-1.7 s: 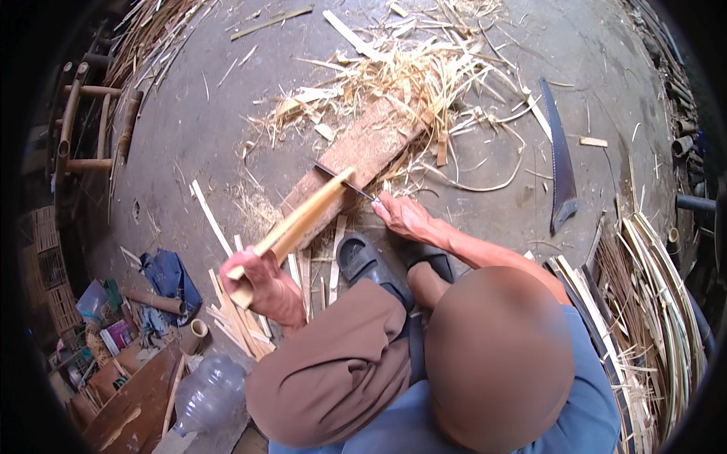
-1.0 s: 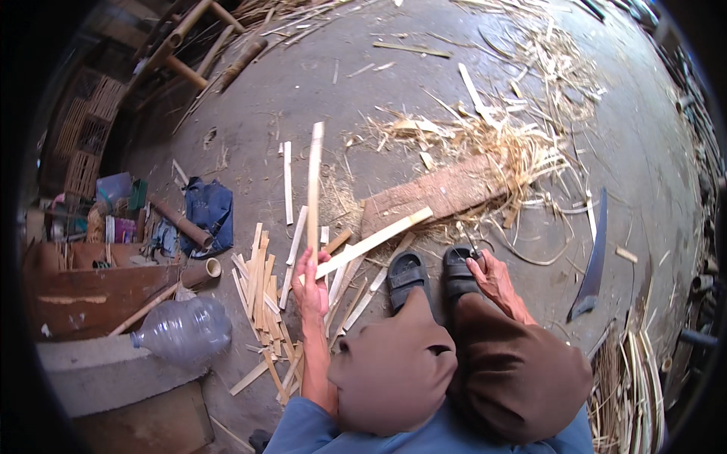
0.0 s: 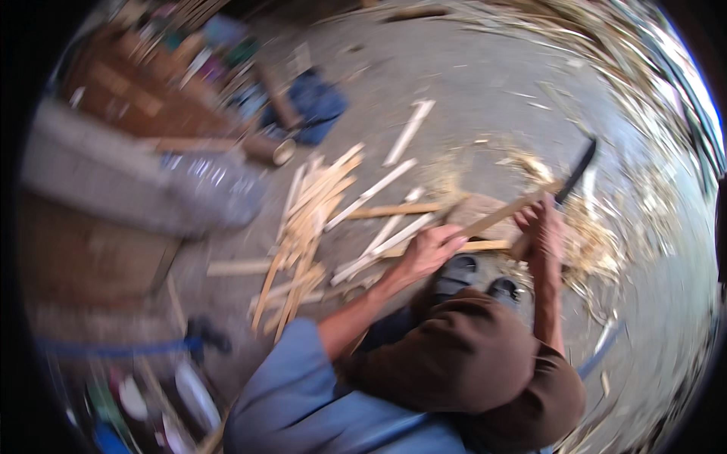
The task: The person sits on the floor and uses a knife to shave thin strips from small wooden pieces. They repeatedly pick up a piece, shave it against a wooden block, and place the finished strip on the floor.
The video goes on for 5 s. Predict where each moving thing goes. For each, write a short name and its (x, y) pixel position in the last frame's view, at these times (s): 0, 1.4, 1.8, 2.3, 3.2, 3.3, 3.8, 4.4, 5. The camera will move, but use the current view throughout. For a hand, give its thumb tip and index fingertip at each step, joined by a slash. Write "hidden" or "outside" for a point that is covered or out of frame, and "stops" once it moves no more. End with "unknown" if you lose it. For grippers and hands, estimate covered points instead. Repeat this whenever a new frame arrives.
knife with wooden handle: (561, 195) (532, 284) (564, 269) (598, 234) (590, 234) (590, 235) (576, 241) (547, 224) (498, 220)
flat yellowish bamboo strip: (466, 246) (434, 228) (509, 185) (559, 219) (565, 225) (562, 223) (565, 228) (545, 205) (525, 217)
left hand: (459, 240)/(456, 233) (406, 219)/(372, 197) (506, 178)/(492, 145) (559, 228)/(557, 222) (564, 235)/(563, 229) (560, 234)/(565, 218) (610, 184)/(600, 176) (564, 171)/(570, 163) (519, 192)/(511, 186)
right hand: (550, 198)/(537, 198) (518, 303)/(514, 309) (557, 290)/(559, 276) (589, 284)/(591, 257) (583, 286)/(587, 259) (580, 284)/(590, 255) (568, 283)/(578, 256) (534, 257)/(544, 241) (491, 262)/(502, 253)

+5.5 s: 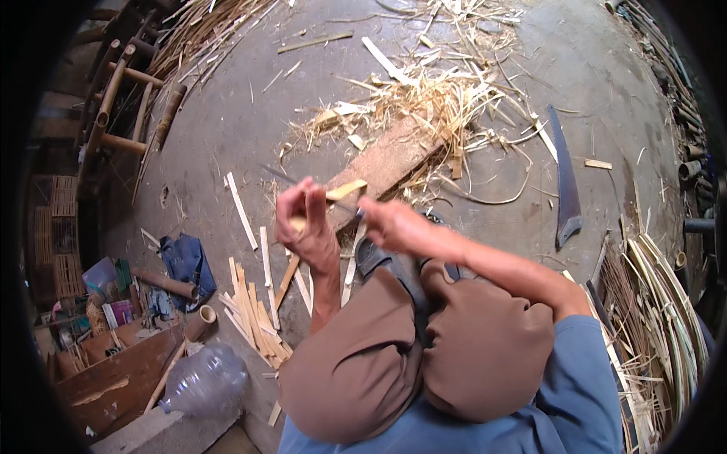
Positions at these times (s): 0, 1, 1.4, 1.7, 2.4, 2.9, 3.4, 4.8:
knife with wooden handle: (338, 204) (365, 166) (364, 174) (356, 194) (354, 184) (326, 191) (344, 180) (383, 195)
flat yellowish bamboo strip: (334, 195) (342, 141) (341, 148) (317, 188) (320, 186) (335, 181) (339, 166) (316, 183)
thin bamboo sliver: hidden hidden hidden (319, 175) (321, 174) (334, 172) (339, 158) (311, 164)
left hand: (308, 181)/(304, 179) (329, 88)/(323, 107) (325, 94)/(320, 109) (291, 149)/(289, 163) (284, 159)/(287, 178) (313, 147)/(310, 169) (331, 120)/(322, 142) (259, 147)/(262, 161)
right hand: (369, 231)/(368, 217) (389, 185)/(384, 178) (385, 194)/(384, 185) (370, 221)/(373, 214) (369, 206)/(378, 213) (348, 211)/(357, 208) (357, 199)/(372, 197) (404, 220)/(417, 223)

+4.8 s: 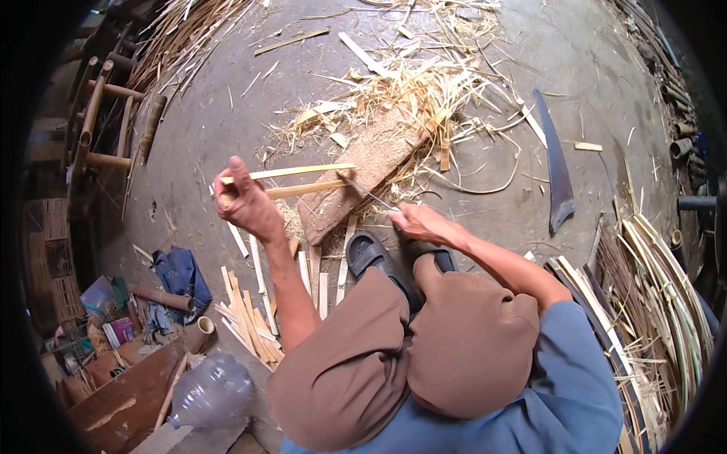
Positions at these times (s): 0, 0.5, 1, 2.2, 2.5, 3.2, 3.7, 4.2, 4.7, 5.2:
knife with wooden handle: (369, 194) (370, 198) (370, 203) (359, 200) (357, 201) (361, 221) (361, 221) (330, 242) (377, 190) (390, 176)
flat yellowish bamboo strip: (298, 190) (293, 205) (294, 206) (284, 208) (283, 204) (293, 262) (277, 227) (210, 215) (244, 343) (244, 343)
thin bamboo sliver: (291, 171) (286, 186) (291, 185) hidden hidden (259, 209) (342, 252) hidden hidden hidden
left hand: (236, 159)/(241, 172) (207, 211)/(226, 205) (220, 207)/(239, 204) (241, 216)/(239, 205) (242, 214)/(240, 203) (200, 242)/(209, 221) (233, 220)/(247, 211) (217, 206)/(221, 186) (271, 342)/(259, 338) (334, 340)/(326, 339)
right hand: (393, 218)/(406, 219) (383, 233)/(393, 232) (392, 228)/(401, 227) (378, 220)/(389, 227) (389, 220)/(399, 220) (312, 202)/(304, 174) (331, 245)/(333, 246) (329, 242)/(330, 242) (410, 193)/(409, 184) (429, 199)/(426, 184)

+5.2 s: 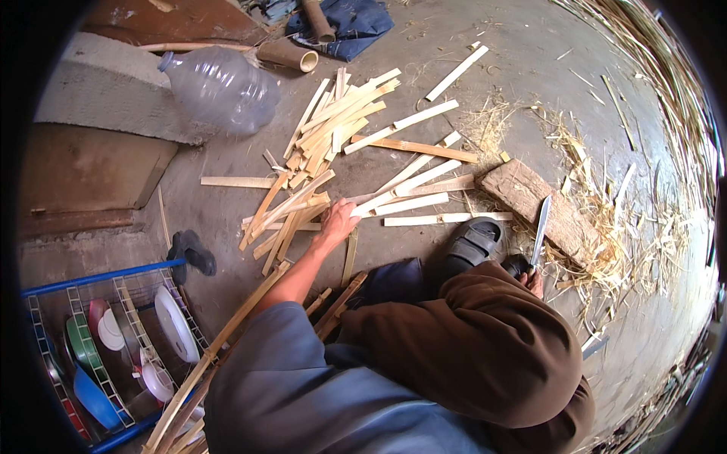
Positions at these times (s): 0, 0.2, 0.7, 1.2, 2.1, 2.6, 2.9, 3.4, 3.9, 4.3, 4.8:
knife with wooden handle: (540, 236) (539, 238) (562, 254) (546, 232) (548, 241) (619, 236) (626, 214) (608, 234) (578, 230) (571, 214) (592, 222)
pale bamboo strip with a node: (407, 187) (402, 191) (508, 197) (531, 209) (548, 226) (574, 192) (575, 215) (568, 173) (558, 186) (566, 194) (574, 195)
left hand: (360, 219)/(355, 209) (361, 223)/(355, 224) (459, 193)/(462, 187) (515, 182)/(513, 175) (541, 204)/(529, 206) (519, 243)/(542, 223) (564, 172)/(559, 139) (619, 157)/(620, 151) (570, 144)/(568, 151) (579, 156)/(571, 161) (588, 156)/(579, 160)
right hand: (524, 274)/(535, 268) (527, 273)/(533, 269) (532, 276)/(539, 273) (525, 251)/(523, 254) (529, 268)/(520, 275) (577, 223)/(571, 222) (568, 240)/(571, 237) (564, 245)/(569, 250) (538, 245)/(539, 244) (535, 230)/(534, 233) (546, 231)/(541, 234)

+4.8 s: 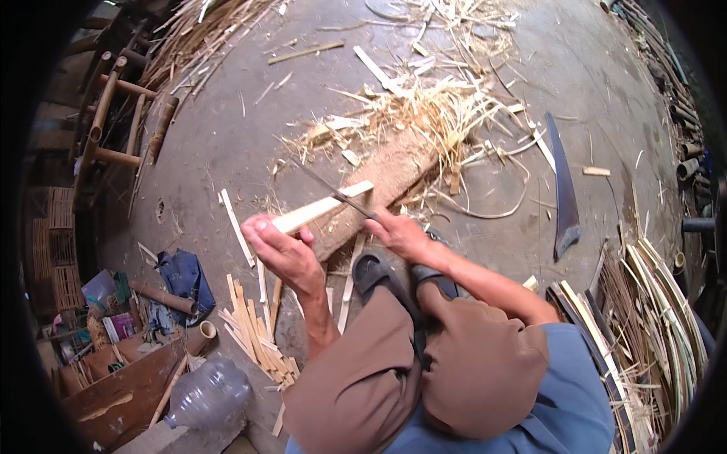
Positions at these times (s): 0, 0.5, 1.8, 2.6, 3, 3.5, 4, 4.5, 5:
knife with wooden handle: (343, 197) (362, 204) (366, 205) (319, 251) (376, 208) (401, 210) (368, 216) (308, 259) (350, 209)
pale bamboo strip with a node: (318, 208) (316, 212) (320, 216) (315, 234) (321, 226) (311, 230) (341, 244) (312, 224) (304, 220)
left hand: (252, 227)/(264, 226) (247, 230)/(260, 224) (265, 231)/(282, 227) (265, 246)/(280, 243) (272, 243)/(286, 240) (303, 224)/(303, 215) (307, 243)/(344, 246) (268, 264)/(279, 257) (261, 250)/(264, 238)
right hand: (357, 238)/(365, 236) (380, 224)/(389, 226) (393, 220)/(402, 223) (362, 259)/(375, 257) (388, 232)/(401, 237) (425, 241)/(434, 243) (396, 234)/(406, 233) (348, 260)/(359, 253) (375, 232)/(386, 232)

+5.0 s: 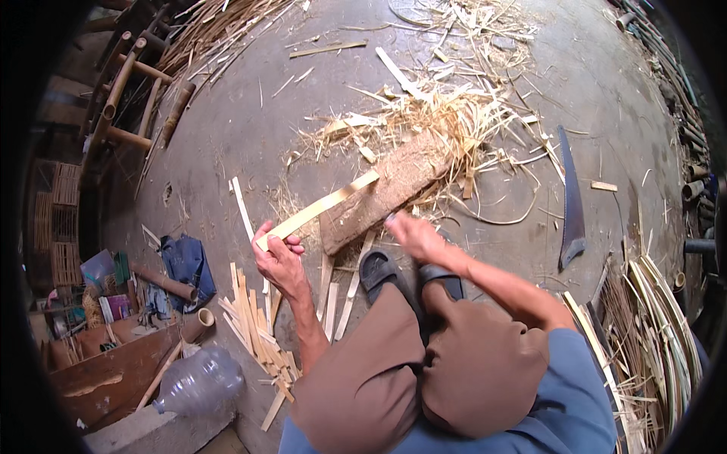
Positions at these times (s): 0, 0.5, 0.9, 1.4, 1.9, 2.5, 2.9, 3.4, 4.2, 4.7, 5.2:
knife with wooden handle: (363, 202) (396, 195) (380, 191) (421, 163) (447, 121) (458, 126) (427, 149) (438, 175) (391, 159) (398, 166) (401, 162)
pale bamboo strip with a node: (318, 208) (324, 200) (344, 160) (347, 218) (313, 209) (366, 208) (293, 172) (324, 170) (386, 159) (388, 161) (396, 154)
left hand: (271, 235)/(275, 223) (340, 181)/(325, 173) (357, 209)/(349, 193) (346, 260)/(357, 250) (343, 277)/(338, 246) (340, 288)/(349, 260) (297, 169)/(295, 158) (324, 153)/(319, 143) (372, 160)/(395, 148) (372, 160)/(402, 165) (377, 152)/(404, 156)
right hand: (387, 226)/(397, 228) (414, 226)/(421, 231) (426, 218)/(420, 206) (443, 180)/(437, 174) (462, 158)/(457, 156) (456, 143)/(452, 145) (445, 197)/(440, 194) (456, 232)/(452, 214) (443, 220)/(428, 186) (441, 231)/(427, 191) (444, 229)/(432, 178)

